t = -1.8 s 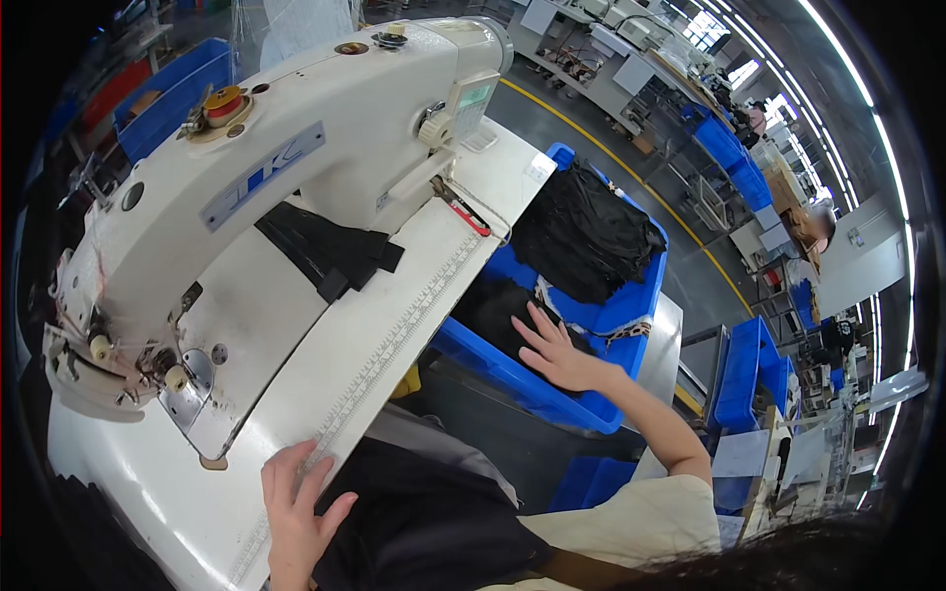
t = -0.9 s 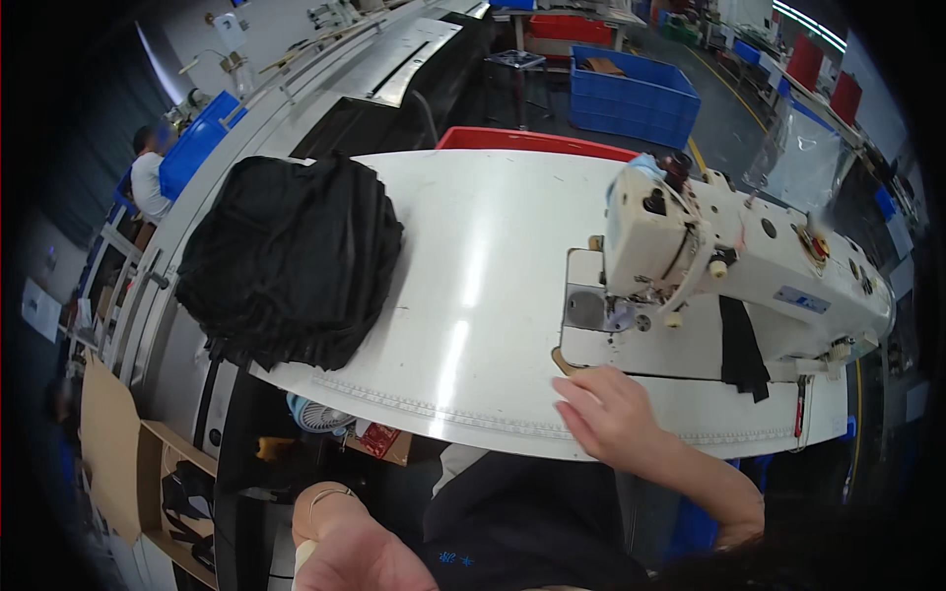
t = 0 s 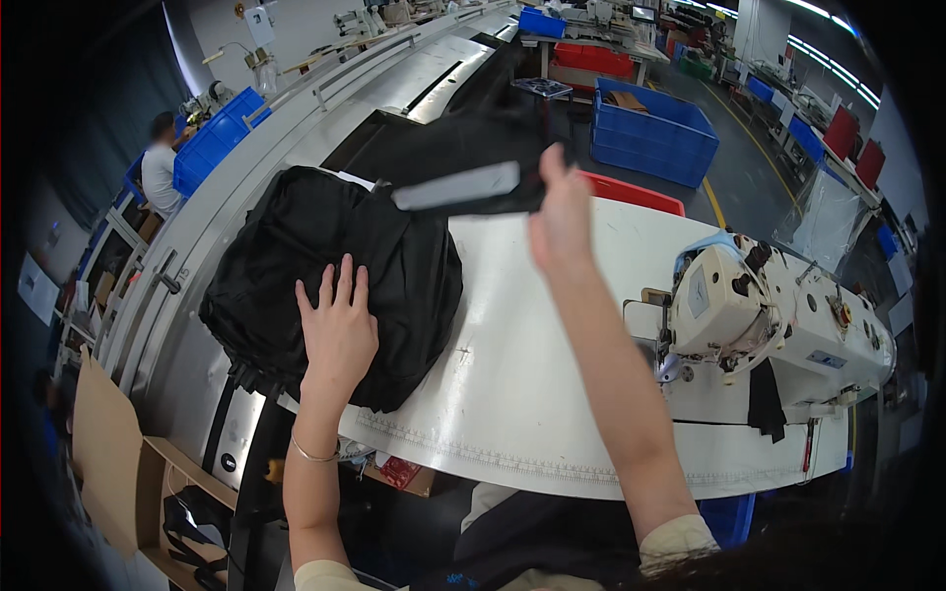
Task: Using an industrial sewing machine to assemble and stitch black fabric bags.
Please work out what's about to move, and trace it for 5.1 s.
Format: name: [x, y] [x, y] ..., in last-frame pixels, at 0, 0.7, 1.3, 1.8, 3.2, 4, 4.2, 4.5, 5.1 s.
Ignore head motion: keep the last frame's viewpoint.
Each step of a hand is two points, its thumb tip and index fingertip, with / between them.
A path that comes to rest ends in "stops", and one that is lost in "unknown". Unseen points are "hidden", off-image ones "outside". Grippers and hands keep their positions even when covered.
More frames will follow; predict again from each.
black fabric pouch with labels: [466, 160] [543, 392] [548, 411] [543, 413] [596, 413] [608, 394] [615, 382] stops
left hand: [359, 312]/[354, 264] [590, 430]/[571, 408] [548, 353]/[535, 334] [526, 348]/[517, 352] [629, 339]/[639, 331] [619, 276]/[621, 273] [570, 310]/[574, 309] [669, 441]/[680, 436] [721, 349]/[725, 338]
right hand: [540, 151]/[514, 161] [469, 507]/[465, 473] [599, 399]/[598, 386] [618, 412]/[620, 410] [623, 473]/[610, 444] [630, 457]/[630, 424] [733, 377]/[735, 364] [749, 350]/[753, 339] [756, 364]/[761, 348]

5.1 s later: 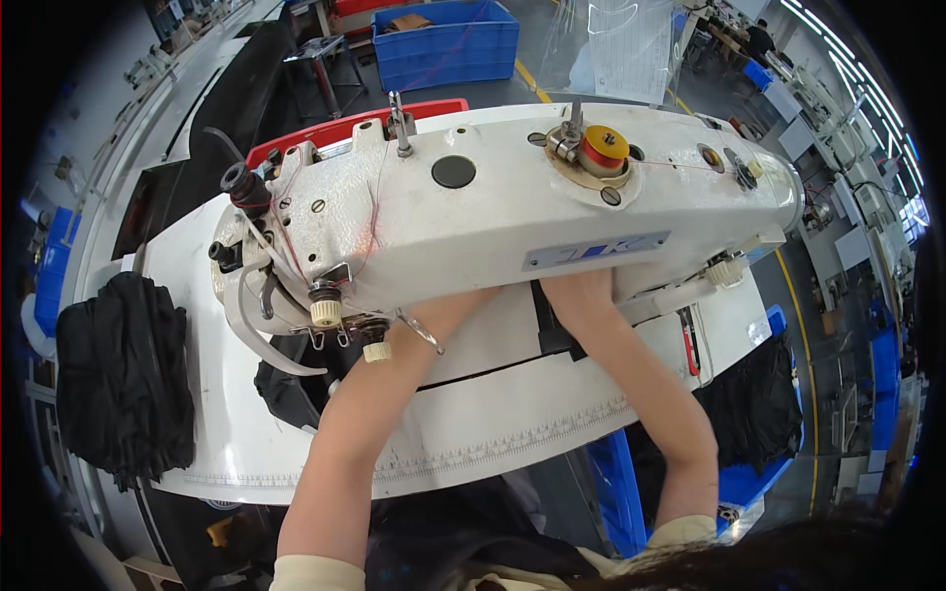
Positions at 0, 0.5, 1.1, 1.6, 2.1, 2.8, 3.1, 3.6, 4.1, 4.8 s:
black fabric pouch with labels: [310, 375] [310, 375] [310, 375] [310, 375] [310, 375] [284, 350] [271, 369] [234, 352] hidden hidden
black zipper strip: hidden [535, 496] [356, 504] [374, 502] [372, 552] [398, 426] [402, 472] hidden hidden hidden
left hand: [505, 254]/[508, 237] [538, 463]/[542, 475] [360, 518]/[336, 489] [273, 490]/[269, 479] outside/[347, 586] [339, 398]/[336, 373] [354, 395]/[358, 372] [350, 398]/[354, 371] [348, 415]/[365, 382] [355, 415]/[367, 388]
right hand: [552, 260]/[550, 237] [561, 507]/[531, 468] [373, 519]/[355, 493] [519, 487]/[513, 469] [397, 575]/[381, 554] [420, 409]/[386, 379] [415, 394]/[400, 374] [422, 410]/[408, 394] [414, 416]/[385, 386] [412, 415]/[383, 383]

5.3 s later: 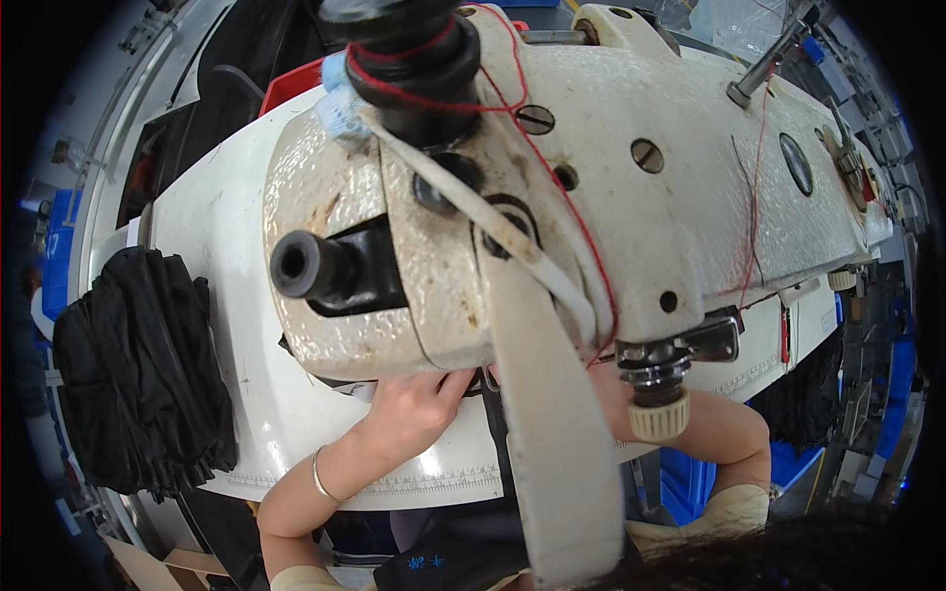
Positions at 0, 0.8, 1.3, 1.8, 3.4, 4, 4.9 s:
black fabric pouch with labels: [333, 381] [293, 327] [365, 341] [351, 369] [419, 404] [414, 425] [427, 410]
black zipper strip: [497, 428] [499, 422] [500, 414] [508, 479] [510, 415] [516, 442] [502, 423]
left hand: [449, 389]/[469, 360] [444, 371]/[461, 343] [427, 399]/[434, 369] [443, 383]/[464, 356] [468, 512]/[468, 510] [453, 493]/[454, 488] [466, 508]/[488, 488]
right hand: [521, 394]/[494, 362] [514, 385]/[497, 357] [538, 384]/[517, 376] [529, 396]/[507, 377] [531, 508]/[505, 469] [550, 515]/[506, 512] [540, 512]/[524, 494]

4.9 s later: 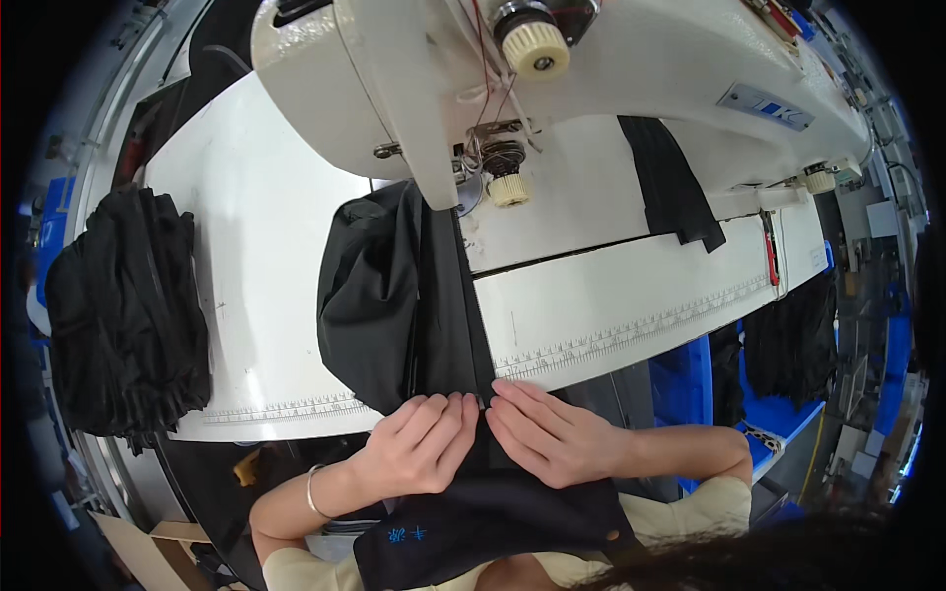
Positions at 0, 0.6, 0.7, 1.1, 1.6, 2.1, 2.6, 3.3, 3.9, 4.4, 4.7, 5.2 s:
black fabric pouch with labels: [396, 303] [400, 307] [401, 307] [403, 307] [404, 309] [384, 315] [423, 312] [480, 307] [469, 305] [415, 284] [395, 296] [355, 320]
black zipper strip: [477, 332] [477, 327] [479, 325] [481, 325] [483, 325] [507, 341] [533, 359] [539, 355] [523, 329] [498, 353] [481, 369] [451, 398]
left hand: [439, 424]/[461, 396] [442, 423]/[456, 394] [450, 422]/[468, 393] [458, 420]/[472, 392] [458, 419]/[474, 388] [441, 352]/[458, 314] [414, 281]/[420, 261] [426, 289]/[437, 270] [428, 297]/[445, 267] [421, 300]/[445, 268] [410, 259]/[425, 240] [420, 365]/[442, 313]
right hand: [522, 437]/[503, 412] [522, 444]/[505, 416] [521, 446]/[505, 417] [520, 445]/[505, 418] [523, 449]/[506, 418] [512, 386]/[488, 351] [501, 317]/[485, 296] [497, 314]/[493, 293] [500, 276]/[512, 275] [489, 316]/[487, 289] [504, 268]/[504, 254] [491, 436]/[452, 425]

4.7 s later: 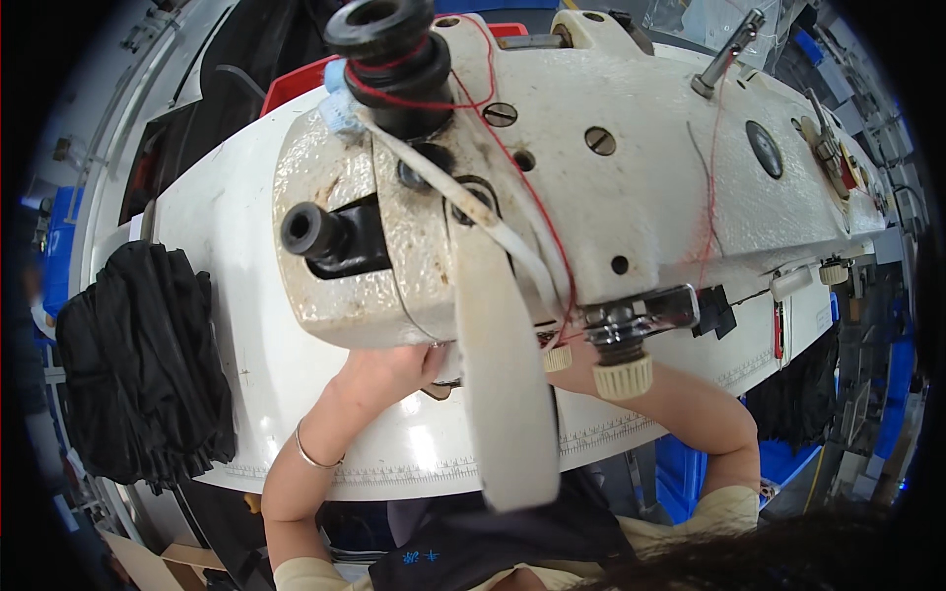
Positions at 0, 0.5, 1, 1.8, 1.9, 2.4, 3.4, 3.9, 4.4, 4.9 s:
black fabric pouch with labels: [417, 384] [382, 413] [325, 384] [288, 313] [291, 305] [280, 317] [329, 367] [330, 368] [329, 346] [299, 330]
black zipper strip: [503, 470] [476, 496] [459, 430] [454, 418] [464, 413] [462, 425] [494, 465] [494, 465] [482, 404] [488, 459]
left hand: [430, 343]/[445, 324] [441, 447]/[464, 408] [410, 409]/[386, 356] [421, 291]/[428, 250] [439, 288]/[446, 257] [419, 304]/[427, 258] [286, 384]/[308, 371] [255, 343]/[263, 317] [426, 386]/[435, 356] [419, 349]/[432, 327]
right hand: [522, 352]/[522, 338] [508, 517]/[474, 507] [435, 352]/[426, 352] [495, 361]/[472, 340] [519, 364]/[502, 350] [515, 374]/[490, 348] [375, 364]/[355, 324] [420, 402]/[409, 389] [509, 472]/[470, 439] [503, 367]/[474, 333]

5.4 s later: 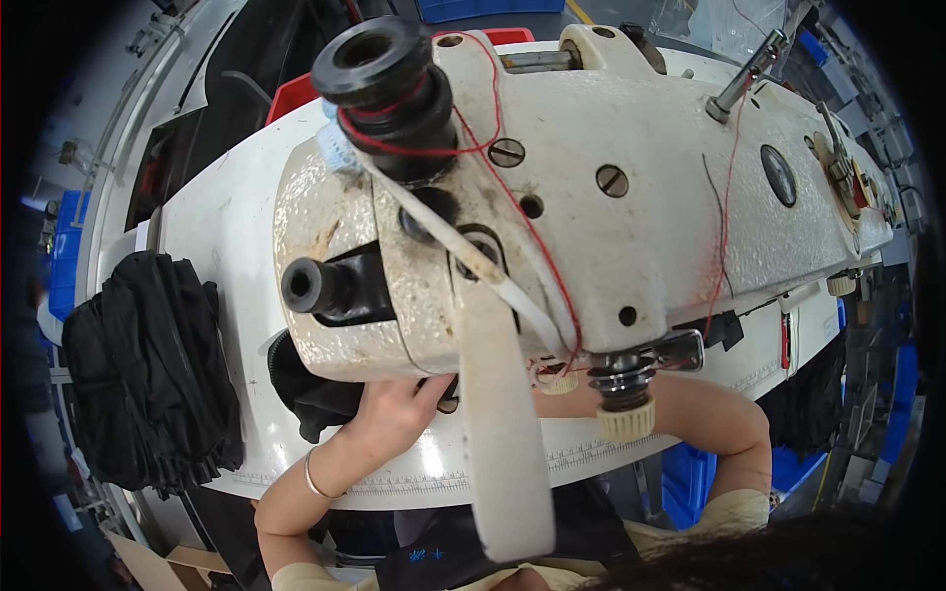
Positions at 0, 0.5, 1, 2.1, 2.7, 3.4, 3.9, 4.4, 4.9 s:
black fabric pouch with labels: [315, 390] [316, 401] [325, 416] [324, 421] [327, 416] [328, 400] [320, 391] [316, 386] [314, 366]
black zipper strip: [499, 443] [504, 417] [489, 419] [492, 423] [492, 420] [493, 440] [473, 477] [482, 433] [486, 428]
left hand: [432, 395]/[447, 368] [445, 391]/[451, 363] [430, 377]/[445, 349] [435, 374]/[444, 365] [442, 389]/[444, 371] [454, 391]/[471, 362] [441, 369]/[457, 346] [449, 380]/[472, 353] [452, 362]/[468, 341]
right hand: [485, 397]/[481, 371] [509, 392]/[507, 385] [514, 398]/[527, 395] [518, 399]/[532, 399] [510, 390]/[514, 383] [520, 402]/[496, 380] [530, 396]/[510, 382] [526, 396]/[493, 371] [502, 382]/[490, 358]

